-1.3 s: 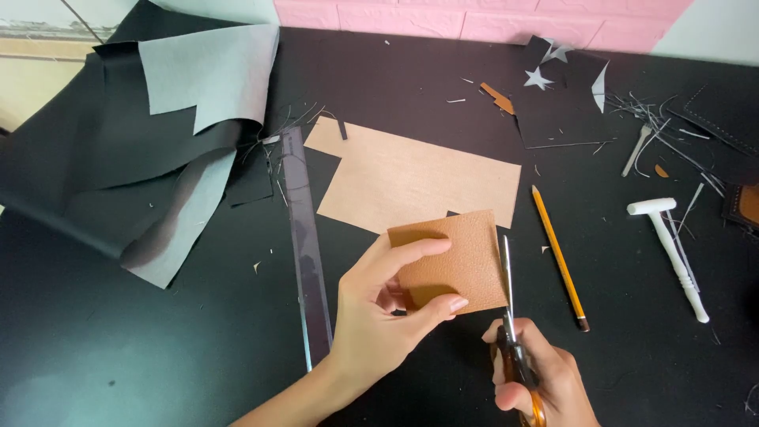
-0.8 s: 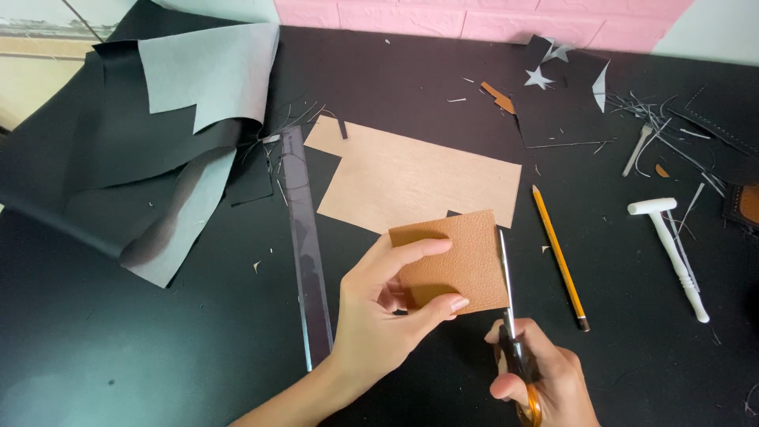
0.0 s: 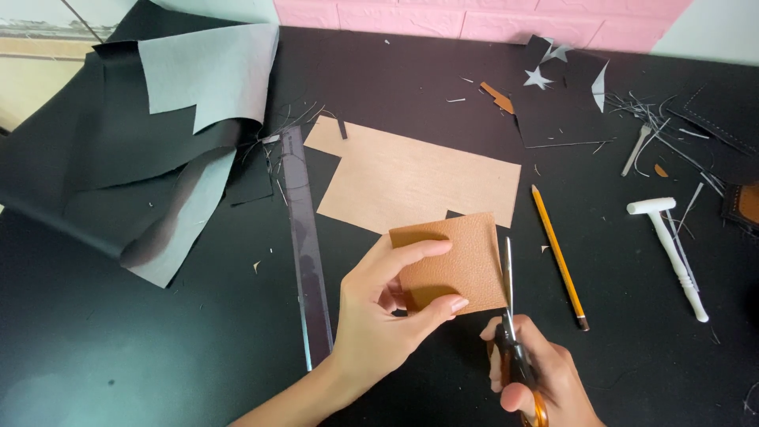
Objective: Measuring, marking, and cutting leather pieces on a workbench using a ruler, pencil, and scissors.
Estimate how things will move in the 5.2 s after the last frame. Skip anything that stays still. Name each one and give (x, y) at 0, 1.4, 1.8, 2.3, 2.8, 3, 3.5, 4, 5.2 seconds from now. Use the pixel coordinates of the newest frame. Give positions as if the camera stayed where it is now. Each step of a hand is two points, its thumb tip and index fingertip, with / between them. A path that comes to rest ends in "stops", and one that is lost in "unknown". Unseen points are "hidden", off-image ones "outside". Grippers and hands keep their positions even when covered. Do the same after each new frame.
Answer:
brown leather square: (448, 264) (434, 248) (433, 248) (436, 250) (437, 251) (437, 251) (437, 252) (446, 260) (457, 271)
left hand: (462, 300)/(446, 251) (439, 279)/(433, 238) (439, 279)/(429, 236) (441, 279)/(432, 237) (441, 281)/(434, 239) (442, 281)/(434, 238) (443, 282)/(434, 238) (450, 291)/(443, 246) (459, 300)/(453, 256)
right hand: (510, 386)/(483, 344) (507, 380)/(475, 343) (503, 385)/(473, 344) (507, 392)/(476, 345) (500, 386)/(478, 348) (495, 383)/(479, 345) (491, 379)/(482, 347) (495, 381)/(484, 345) (496, 373)/(490, 346)

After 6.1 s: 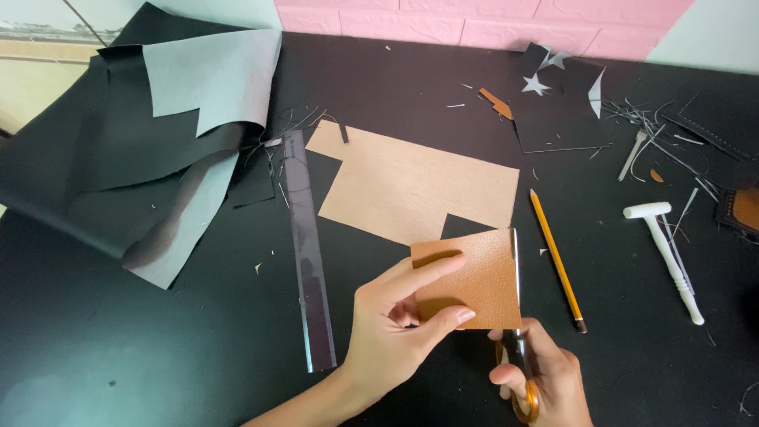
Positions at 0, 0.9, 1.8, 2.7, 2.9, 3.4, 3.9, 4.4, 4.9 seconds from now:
brown leather square: (466, 281) (479, 299) (459, 278) (434, 246) stops
orange-handled scissors: (517, 331) (533, 325) (562, 294) (502, 326) stops
left hand: (467, 310)/(462, 265) (480, 326)/(477, 276) (464, 305)/(457, 261) (441, 282)/(429, 233) stops
right hand: (496, 368)/(494, 344) (519, 369)/(499, 326) (561, 334)/(519, 305) (495, 373)/(479, 343) (500, 376)/(480, 343) (497, 377)/(480, 343) (492, 376)/(481, 344) (502, 378)/(479, 345) (498, 380)/(482, 344)

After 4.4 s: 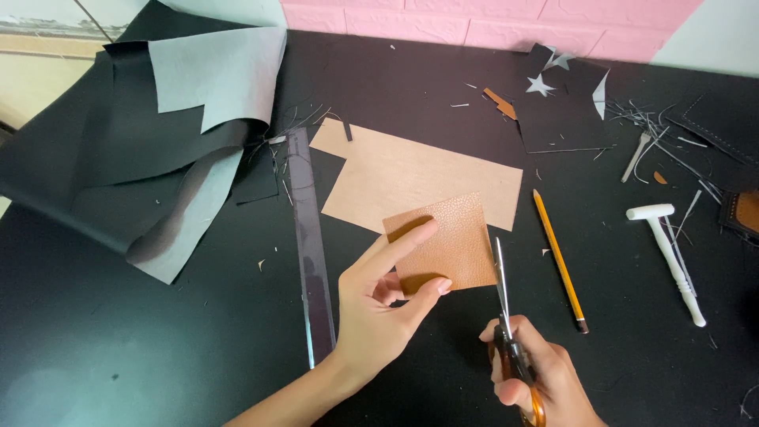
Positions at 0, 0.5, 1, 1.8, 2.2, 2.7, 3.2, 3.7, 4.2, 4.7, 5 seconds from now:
brown leather square: (440, 247) (441, 247) (442, 248) (441, 246) (440, 247) (442, 246) (440, 242) (457, 215) (461, 224) stops
orange-handled scissors: (506, 329) (506, 328) (509, 327) (507, 324) (507, 329) (507, 327) (507, 321) (523, 308) (515, 316) stops
left hand: (446, 283)/(435, 231) (445, 282)/(436, 232) (445, 284)/(436, 233) (445, 283)/(436, 231) (445, 282)/(434, 230) (444, 282)/(435, 231) (453, 280)/(447, 235) (497, 245)/(489, 205) (493, 256)/(491, 213) stops
right hand: (504, 378)/(481, 345) (500, 380)/(484, 344) (501, 378)/(485, 344) (498, 376)/(487, 344) (503, 385)/(486, 347) (496, 377)/(487, 347) (494, 369)/(488, 342) (512, 349)/(493, 321) (508, 365)/(488, 327) stops

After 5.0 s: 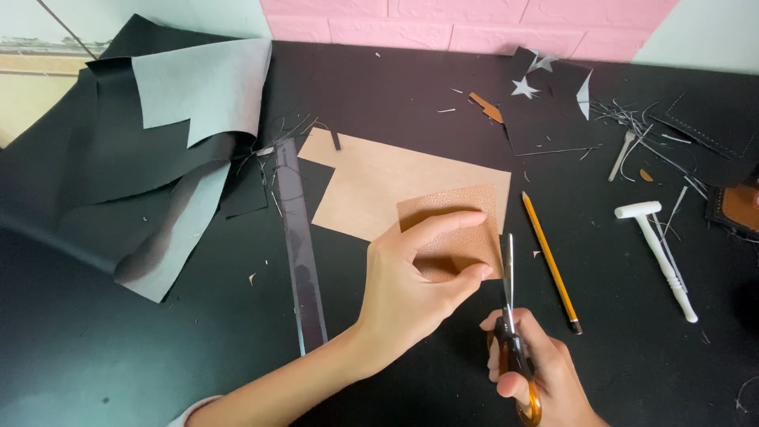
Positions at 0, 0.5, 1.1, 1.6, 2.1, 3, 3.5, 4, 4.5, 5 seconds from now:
brown leather square: (451, 234) (452, 237) (453, 239) (457, 244) (457, 244) (461, 231) (471, 227) (471, 235) (430, 187) (432, 175)
orange-handled scissors: (509, 323) (508, 319) (514, 315) (513, 321) (516, 313) (554, 214) (574, 216) (561, 213) (506, 236) (492, 254)
left hand: (485, 266)/(481, 219) (485, 267)/(484, 222) (490, 269)/(485, 224) (490, 273)/(488, 228) (493, 274)/(489, 229) (440, 214)/(435, 180) (450, 232)/(435, 215) (460, 252)/(415, 171) (425, 208)/(395, 147) (419, 192)/(424, 169)
right hand: (501, 373)/(483, 333) (497, 371)/(485, 335) (497, 367)/(490, 338) (505, 372)/(488, 333) (499, 365)/(494, 334) (496, 242)/(520, 217) (511, 234)/(537, 215) (514, 228)/(518, 214) (491, 272)/(474, 258) (489, 304)/(469, 281)

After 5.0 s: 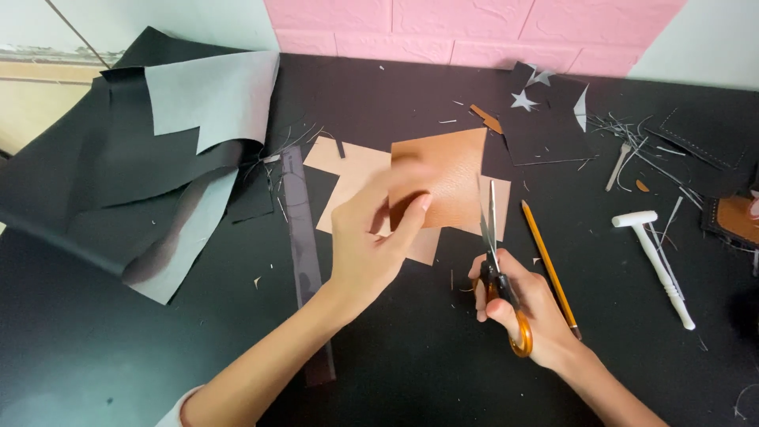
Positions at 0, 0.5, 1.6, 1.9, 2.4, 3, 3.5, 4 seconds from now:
brown leather square: (436, 181) (425, 180) (436, 192) (435, 192) (435, 193) (435, 194) (437, 195) (441, 198)
left hand: (424, 198)/(429, 175) (447, 216)/(432, 175) (457, 227)/(442, 184) (456, 226)/(442, 184) (458, 227)/(443, 186) (458, 228)/(444, 185) (459, 230)/(443, 186) (463, 235)/(448, 190)
right hand: (491, 307)/(471, 285) (480, 313)/(467, 289) stops

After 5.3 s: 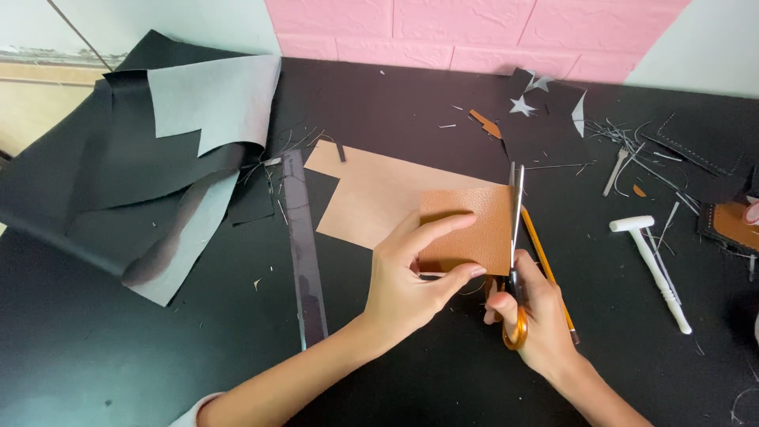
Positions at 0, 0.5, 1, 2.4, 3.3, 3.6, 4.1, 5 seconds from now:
brown leather square: (466, 231) (467, 233) (455, 220) (429, 197) (428, 197) stops
orange-handled scissors: (514, 255) (513, 255) (515, 252) (483, 267) stops
left hand: (482, 265)/(471, 221) (483, 266)/(473, 222) (476, 253)/(462, 209) (451, 227)/(432, 184) (451, 228)/(431, 183) (450, 226)/(431, 183) stops
right hand: (498, 302)/(486, 276) (488, 297)/(487, 270) (506, 295)/(484, 273) (472, 318)/(466, 292) stops

